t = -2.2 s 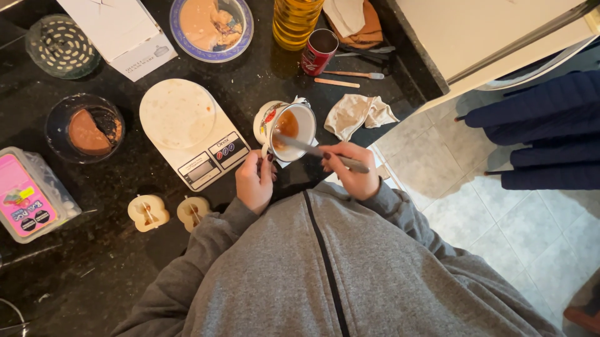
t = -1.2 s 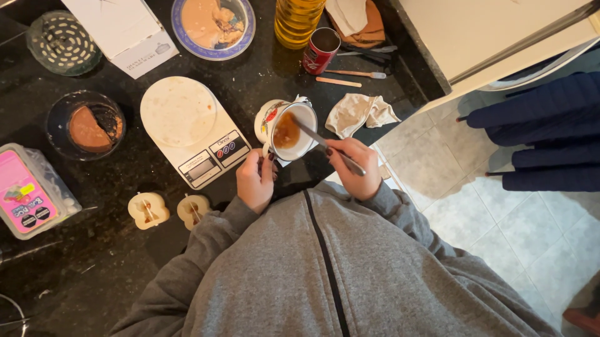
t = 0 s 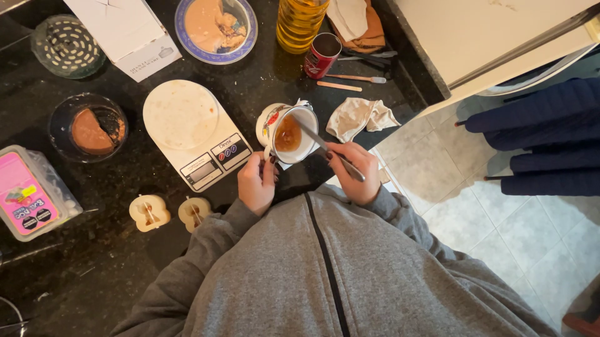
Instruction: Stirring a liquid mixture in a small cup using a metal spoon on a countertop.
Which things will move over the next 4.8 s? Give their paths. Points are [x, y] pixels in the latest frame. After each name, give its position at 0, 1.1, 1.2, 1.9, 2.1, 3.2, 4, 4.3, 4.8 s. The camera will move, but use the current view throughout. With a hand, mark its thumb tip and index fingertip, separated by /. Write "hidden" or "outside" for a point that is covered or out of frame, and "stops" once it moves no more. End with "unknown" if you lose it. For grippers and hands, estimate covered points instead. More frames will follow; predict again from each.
metal table knife: [329, 149] [323, 164] [322, 157] [326, 160] [330, 152] [326, 158] [325, 159] [333, 144] [334, 149]
right hand: [332, 155]/[329, 146] [325, 166]/[320, 157] [326, 164]/[321, 153] [328, 163]/[322, 154] [332, 158]/[328, 147] [329, 164]/[324, 153] [328, 164]/[322, 154] [339, 149]/[335, 140] [340, 152]/[336, 145]

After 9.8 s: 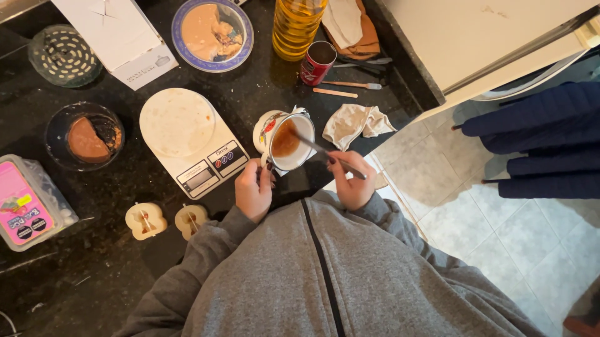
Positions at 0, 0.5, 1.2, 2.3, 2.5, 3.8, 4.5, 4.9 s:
metal table knife: [328, 155] [327, 160] [317, 162] [315, 161] [314, 161] [315, 167] [325, 160] [331, 154]
right hand: [335, 161]/[331, 154] [332, 162]/[328, 156] [324, 168]/[319, 163] [319, 165]/[315, 160] [320, 162]/[316, 159] [317, 168]/[314, 166] [327, 160]/[323, 157] [344, 148]/[333, 151]

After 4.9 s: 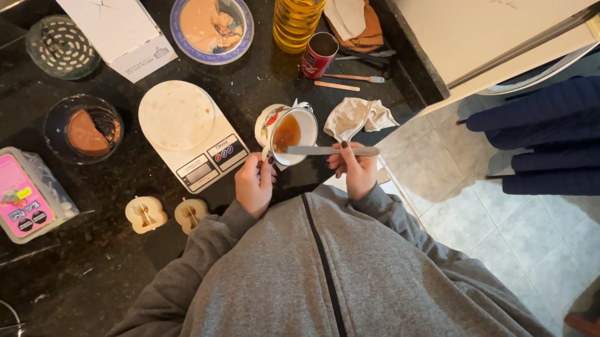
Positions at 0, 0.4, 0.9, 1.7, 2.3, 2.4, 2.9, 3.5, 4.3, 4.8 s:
metal table knife: [333, 151] [322, 153] [322, 159] [319, 162] [322, 162] [317, 164] [322, 163] [330, 145] [329, 149] [317, 162]
right hand: [346, 144]/[335, 148] [335, 152]/[327, 151] [325, 165]/[321, 158] [322, 167]/[316, 160] [323, 165]/[318, 159] [322, 169]/[314, 161] [324, 165]/[318, 158] [347, 141]/[337, 140] [331, 147]/[330, 145] [318, 165]/[313, 158]

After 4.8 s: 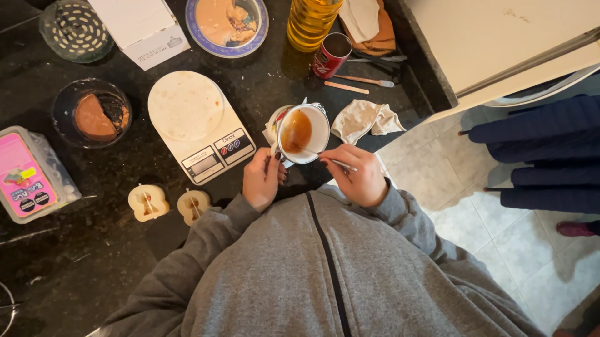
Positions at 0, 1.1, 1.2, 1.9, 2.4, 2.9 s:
white enamel mug with floral pattern: [299, 133] [294, 132] [293, 131] [298, 147] stops
metal table knife: [326, 159] [324, 155] [322, 160] [322, 156] [323, 155] [329, 147]
white digital kitchen scale: [198, 126] [198, 126] [198, 126] [208, 132] [208, 126] [136, 182]
left hand: [277, 156]/[280, 159] [272, 157]/[277, 162] [272, 157]/[277, 163] [233, 139]/[166, 145] [226, 152]/[188, 158] [122, 240]/[109, 229]
right hand: [328, 163]/[323, 156] [327, 163]/[321, 154] [321, 166]/[318, 161] [325, 158]/[321, 155] [328, 159]/[324, 155] [331, 150]/[328, 146]

